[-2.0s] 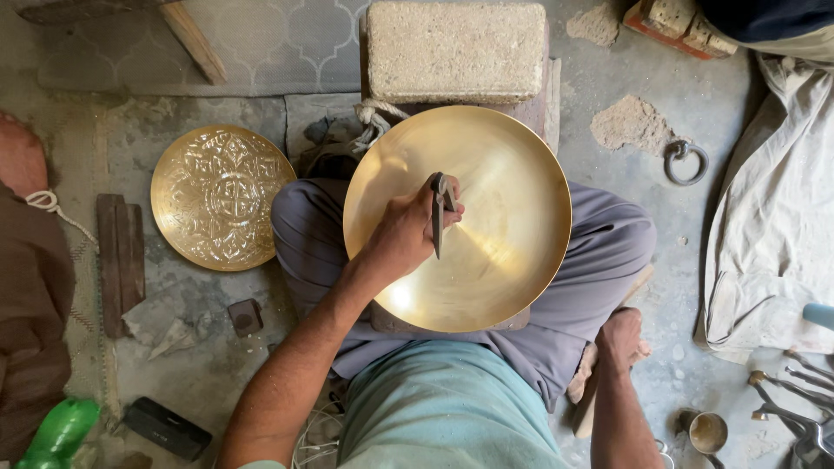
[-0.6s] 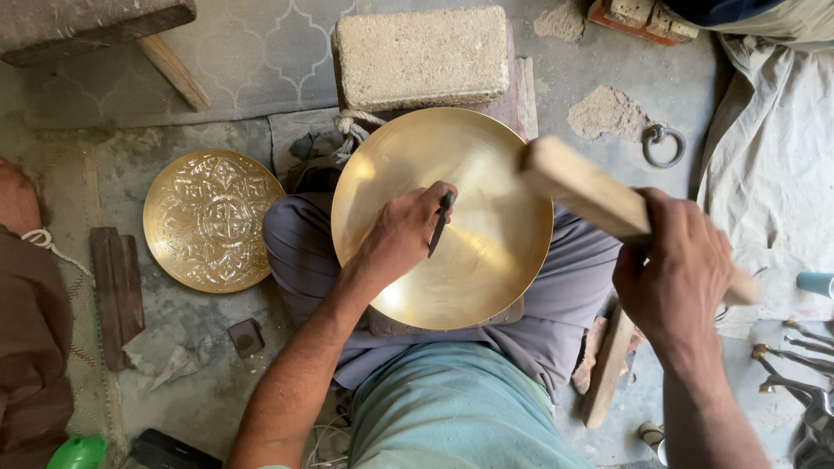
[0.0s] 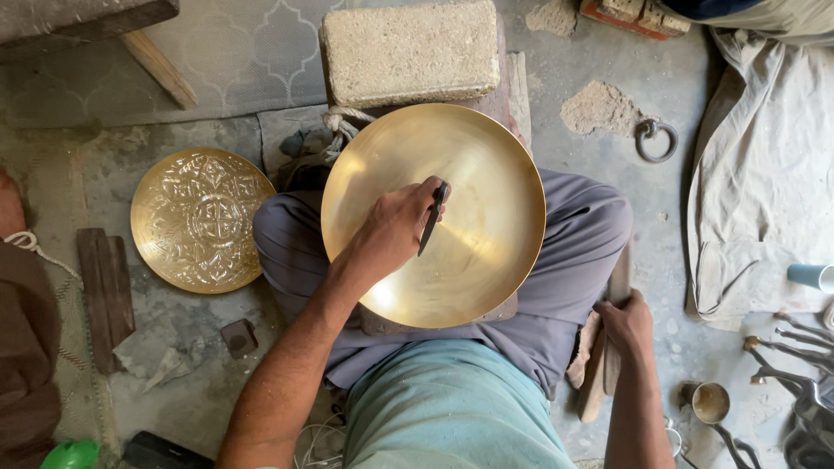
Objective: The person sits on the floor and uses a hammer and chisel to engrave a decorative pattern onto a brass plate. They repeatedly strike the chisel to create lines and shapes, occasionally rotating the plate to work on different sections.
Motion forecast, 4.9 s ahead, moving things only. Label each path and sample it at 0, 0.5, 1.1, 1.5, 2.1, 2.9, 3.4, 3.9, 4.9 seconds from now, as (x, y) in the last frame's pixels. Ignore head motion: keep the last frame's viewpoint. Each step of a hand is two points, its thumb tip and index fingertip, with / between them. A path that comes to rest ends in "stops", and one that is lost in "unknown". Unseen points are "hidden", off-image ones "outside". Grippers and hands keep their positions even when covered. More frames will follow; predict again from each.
metal divider compass: (433, 215) (448, 212) (446, 209) (448, 226) (445, 241) (439, 228) (436, 263) (422, 276) (411, 274)
wooden mallet stick: (618, 306) (593, 324) stops
low wooden work stand: (498, 107) (498, 107) (495, 103) (488, 121) (494, 142) (496, 115) stops
left hand: (434, 207)/(440, 199) (440, 205)/(448, 190) (439, 210)/(444, 190) (440, 222)/(447, 203) (441, 235)/(446, 215) (418, 217)/(425, 209) (412, 267)/(420, 255) (384, 299)/(394, 286) (372, 298)/(386, 292)
right hand: (601, 297)/(621, 287) (474, 205)/(467, 166) (488, 311)/(483, 289) (494, 316)/(490, 290) (495, 335)/(488, 321) (467, 204)/(454, 209) (435, 260)/(451, 263) (394, 275)/(440, 268) (382, 273)/(426, 263)

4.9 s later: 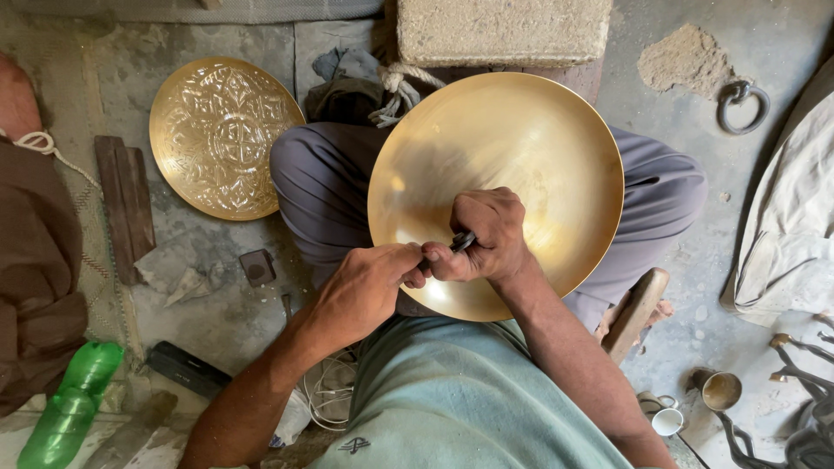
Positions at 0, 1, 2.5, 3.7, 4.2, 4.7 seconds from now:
metal divider compass: (453, 246) (442, 220) (568, 236) (473, 139) (432, 158) (415, 175)
left hand: (408, 264)/(424, 260) (349, 214)/(350, 198) (492, 220)/(468, 165) (476, 212)/(465, 163) (489, 209)/(463, 162) (477, 212)/(462, 154)
right hand: (427, 243)/(472, 236) (448, 207)/(478, 221) (535, 255)/(581, 262) (475, 169)/(507, 189) (454, 201)/(473, 166) (455, 215)/(458, 166)

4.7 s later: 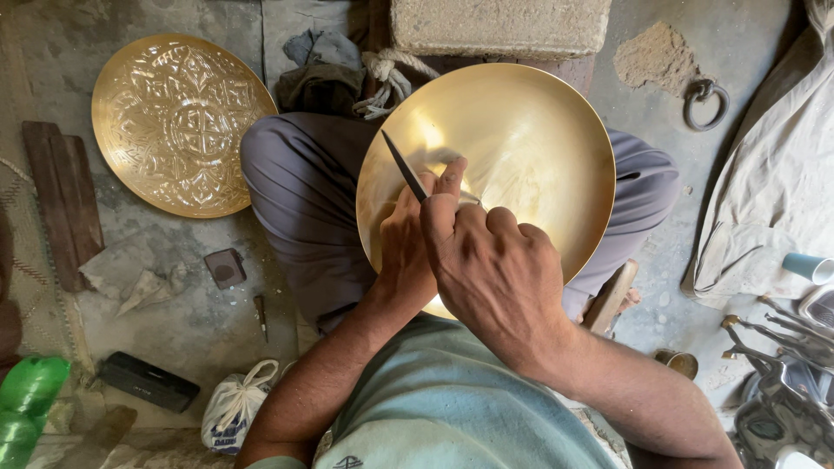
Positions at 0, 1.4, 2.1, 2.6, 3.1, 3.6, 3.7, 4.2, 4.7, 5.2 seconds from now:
plain brass plate: (486, 191) (486, 191) (485, 189) (484, 190) (486, 191) (483, 190) (483, 190) (484, 190) (481, 191) (470, 201)
metal divider compass: (413, 180) hidden (549, 211) (536, 215) (535, 215) (531, 216) (531, 215) (461, 137) (411, 206) (446, 147)
left hand: (470, 215)/(456, 156) (482, 213)/(454, 153) (483, 217)/(453, 153) (480, 217)/(451, 154) (480, 217)/(453, 155) (481, 217)/(451, 155) (479, 217)/(450, 155) (457, 213)/(452, 155) (480, 216)/(449, 155) (402, 261)/(379, 243)
right hand: (454, 222)/(459, 171) outside/(626, 4) (531, 237)/(573, 224) (520, 241)/(564, 241) (518, 240)/(560, 243) (515, 242)/(557, 248) (513, 239)/(555, 247) (461, 169)/(501, 205) (436, 242)/(475, 253) (440, 186)/(480, 197)

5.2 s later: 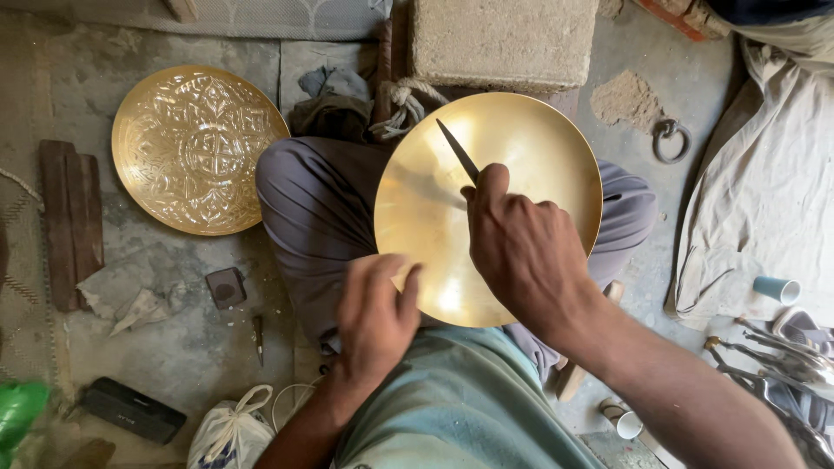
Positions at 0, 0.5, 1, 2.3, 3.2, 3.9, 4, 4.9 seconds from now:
plain brass plate: (487, 208) (477, 198) (475, 205) (477, 199) (473, 192) (475, 195) stops
metal divider compass: (467, 162) (409, 183) (444, 152) (404, 170) (437, 160) (465, 125) stops
left hand: (422, 267)/(401, 250) (374, 199)/(372, 179) (385, 245)/(364, 214) (385, 254)/(365, 224) (365, 202)/(340, 168) (400, 141)/(400, 111) (401, 142)/(402, 110) (455, 116)/(432, 103)
right hand: (461, 195)/(496, 206) (408, 220)/(446, 229) (441, 192)/(476, 198) (417, 211)/(444, 217) (444, 193)/(474, 200) (466, 142)/(499, 165) (467, 142)/(497, 168) (467, 149)/(495, 169)

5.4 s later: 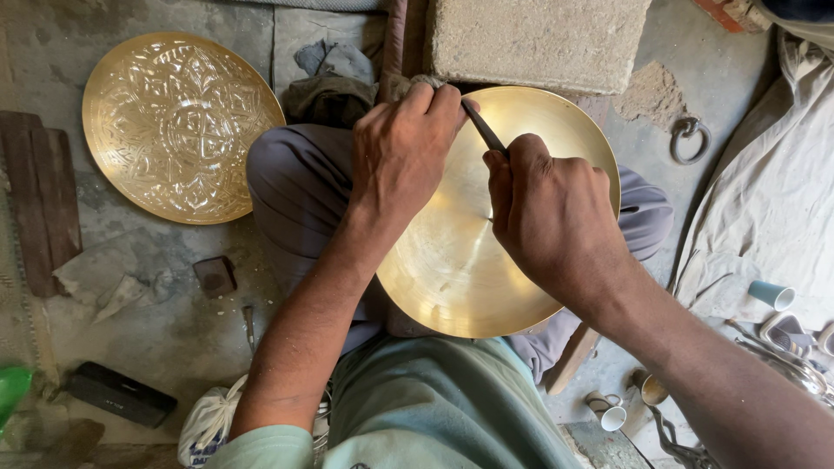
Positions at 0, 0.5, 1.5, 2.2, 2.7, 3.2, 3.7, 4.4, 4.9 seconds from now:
plain brass plate: (496, 212) (498, 211) (494, 214) (489, 217) (489, 215) (491, 211) (485, 216) (484, 202) (487, 198)
metal divider compass: (489, 134) (487, 133) (462, 138) (466, 141) (396, 203) (419, 165) (403, 187) (383, 219) (392, 175)
left hand: (474, 105)/(445, 111) (471, 101)/(447, 98) (384, 243)/(374, 208) (363, 247)/(355, 209) (367, 177)/(383, 150) (370, 256)/(375, 231) (348, 171)/(363, 154) (348, 162)/(369, 141) (361, 253)/(361, 215)
right hand: (491, 158)/(524, 186) (486, 158)/(522, 184) (451, 163)/(481, 171) (467, 178)/(500, 184) (410, 245)/(436, 242) (422, 201)/(458, 209) (406, 217)/(427, 197) (414, 254)/(431, 247) (421, 209)/(441, 208)

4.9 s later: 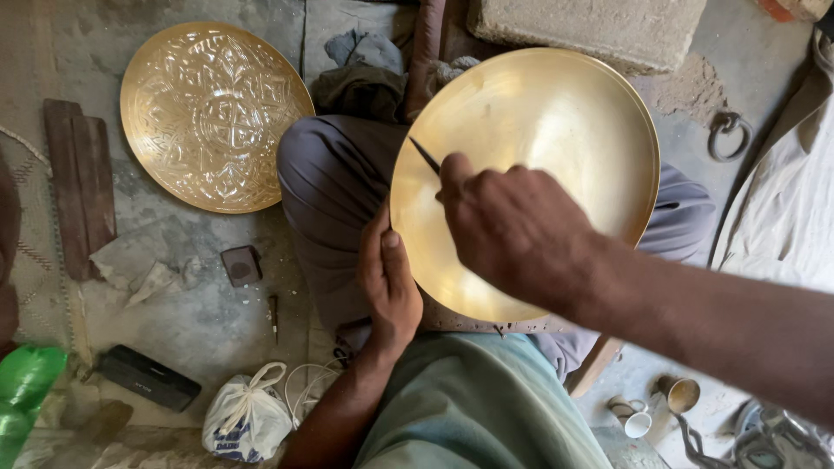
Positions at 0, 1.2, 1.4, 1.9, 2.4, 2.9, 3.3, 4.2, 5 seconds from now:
plain brass plate: (524, 185) (533, 186) (536, 188) (530, 182) (535, 186) (529, 202) (532, 198) (539, 195) (566, 227)
metal divider compass: (429, 159) (425, 217) (435, 184) (425, 190) (441, 165) (434, 185) (462, 152) (472, 150) (479, 243)
left hand: (393, 239)/(393, 202) (397, 155)/(418, 129) (387, 159)/(408, 130) (398, 225)/(401, 172) (438, 265)/(402, 201) (419, 192)/(416, 125) (454, 289)/(412, 243) (455, 279)/(424, 232) (446, 239)/(472, 218)
right hand: (458, 194)/(478, 194) (465, 242)/(484, 239) (466, 216)/(487, 214) (464, 231)/(478, 226) (451, 200)/(481, 198) (466, 226)/(487, 221) (465, 188)/(499, 198) (465, 184)/(498, 193) (488, 265)/(510, 230)

